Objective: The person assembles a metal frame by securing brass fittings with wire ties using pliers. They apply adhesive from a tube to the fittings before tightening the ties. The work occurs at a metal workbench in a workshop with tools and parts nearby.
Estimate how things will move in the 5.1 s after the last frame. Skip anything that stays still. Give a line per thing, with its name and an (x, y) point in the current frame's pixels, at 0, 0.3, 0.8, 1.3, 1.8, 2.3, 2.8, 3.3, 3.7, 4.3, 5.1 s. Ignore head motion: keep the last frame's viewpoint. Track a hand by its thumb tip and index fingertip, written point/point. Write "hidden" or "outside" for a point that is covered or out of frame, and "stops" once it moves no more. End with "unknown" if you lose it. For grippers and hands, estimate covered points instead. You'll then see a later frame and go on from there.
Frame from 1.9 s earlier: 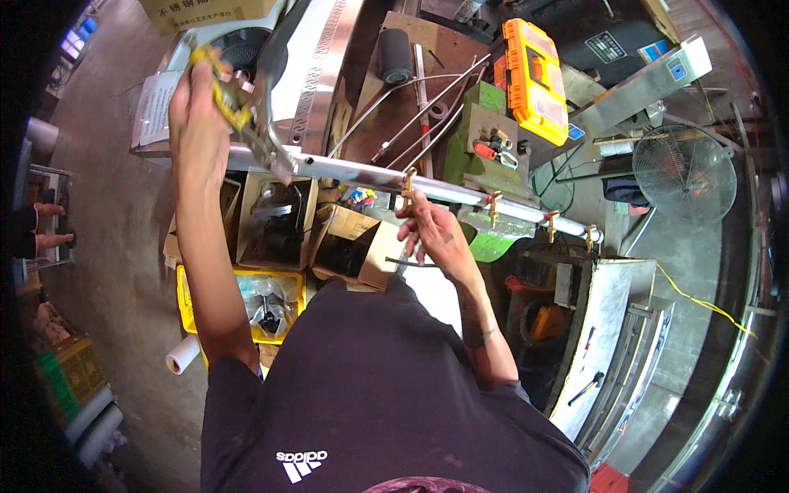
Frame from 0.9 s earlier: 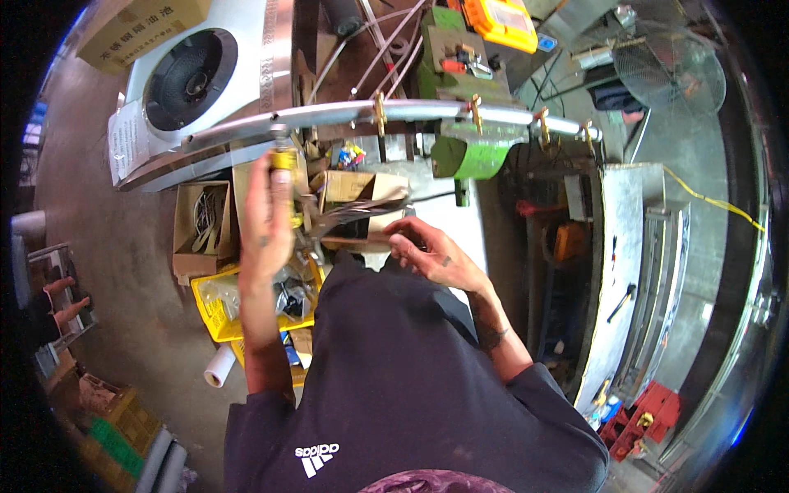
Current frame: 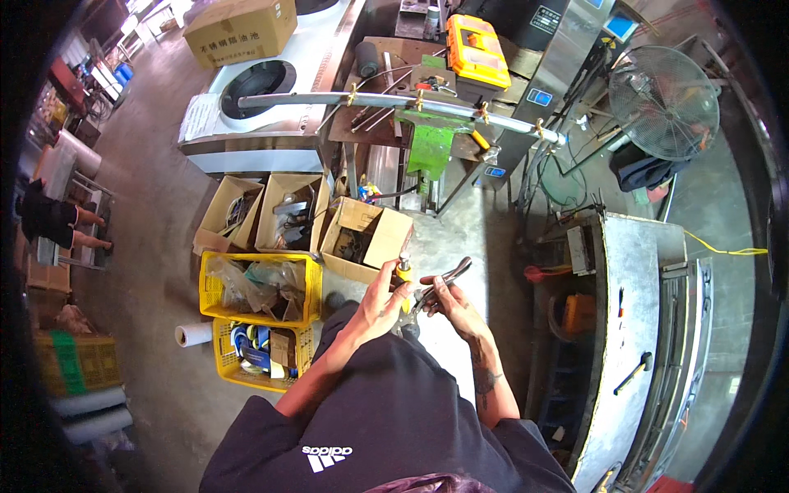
yellow-handled locking pliers: (417, 291) (386, 302) (339, 320) (399, 330) (563, 381) (593, 395) (596, 405) (610, 398) stops
red and silver adhesive tube: (620, 303) (620, 303) (620, 303) (620, 303) (620, 303) (620, 303) (615, 304) (625, 303) (634, 325) (632, 348) (633, 335)
left hand: (412, 282)/(404, 258) (381, 301)/(373, 275) (335, 318)/(329, 298) (400, 325)/(399, 302) (538, 389)/(550, 399) (592, 310)/(592, 311) (608, 300)/(598, 299) (614, 295)/(610, 296) (620, 319)/(618, 322) (605, 320)/(600, 313) (609, 307)/(608, 302)
right hand: (438, 278)/(421, 282) (406, 287)/(389, 291) (356, 304)/(344, 310) (440, 332)/(428, 325) (565, 384)/(557, 374) (598, 392)/(595, 391) (608, 395)/(610, 414) (612, 331)/(617, 325) (621, 323)/(612, 321) (621, 347)/(616, 348) (623, 335)/(619, 333)

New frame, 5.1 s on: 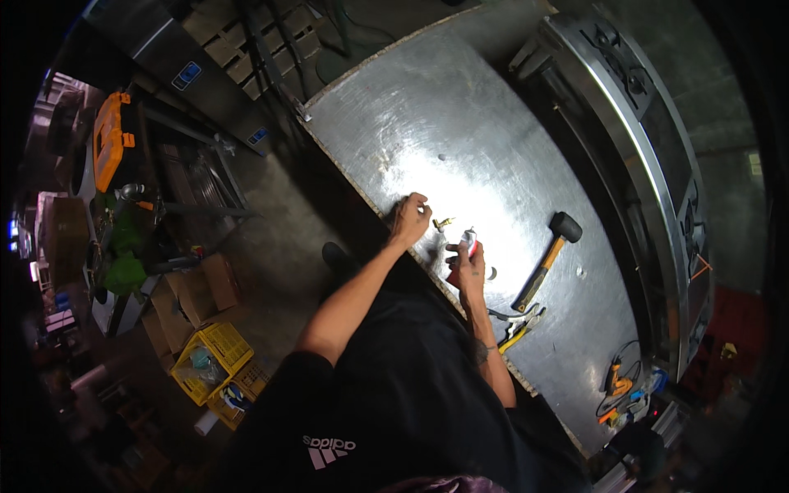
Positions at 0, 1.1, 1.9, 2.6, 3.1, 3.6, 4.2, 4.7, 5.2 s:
red and silver adhesive tube: (470, 244) (472, 260) (416, 184) (408, 165) (424, 179) (419, 166) (450, 193) (482, 267) (476, 253)
brass valve fitting: (443, 223) (443, 223) (443, 223) (443, 223) (443, 223) hidden hidden (449, 230) (425, 208)
left hand: (425, 206)/(421, 200) (329, 104)/(327, 115) (343, 66)/(321, 57) (353, 73)/(339, 54) (383, 152)/(385, 128) (294, 76)/(325, 81) (361, 151)/(368, 151) (447, 231)/(445, 218) (430, 205)/(422, 202)
right hand: (463, 242)/(461, 239) (466, 265)/(463, 268) (418, 203)/(417, 211) (410, 187)/(412, 195) (422, 200)/(423, 206) (420, 185)/(422, 192) (445, 206)/(446, 208) (471, 268)/(469, 267) (464, 252)/(457, 251)

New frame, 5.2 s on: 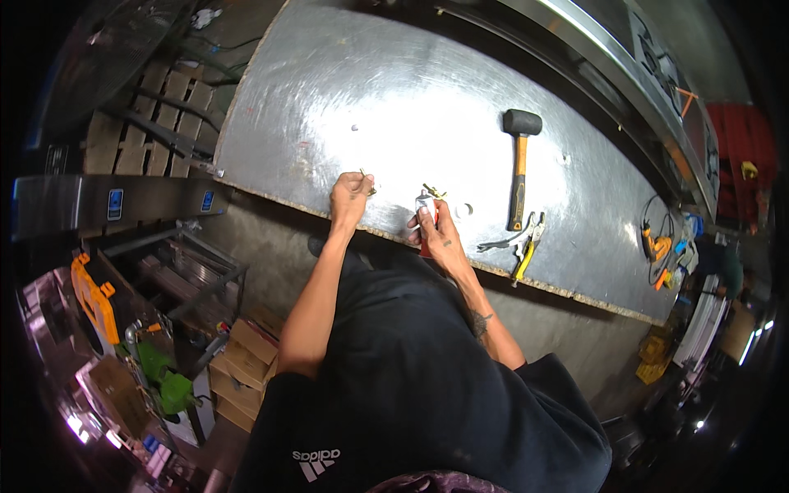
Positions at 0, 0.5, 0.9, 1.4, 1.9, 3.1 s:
red and silver adhesive tube: (427, 211) (359, 222) (352, 225) (352, 227) (338, 228) (210, 373)
brass valve fitting: (367, 185) (316, 218) (303, 227) (305, 243) (299, 250) (206, 397)
left hand: (372, 178)/(364, 178) (316, 208)/(318, 204) (313, 224)/(311, 211) (322, 238)/(311, 222) (311, 247)/(309, 234) (213, 389)/(210, 377)
right hand: (422, 209)/(419, 209) (354, 224)/(360, 220) (346, 228)/(349, 226) (342, 236)/(348, 224) (319, 245)/(329, 225) (214, 372)/(206, 372)

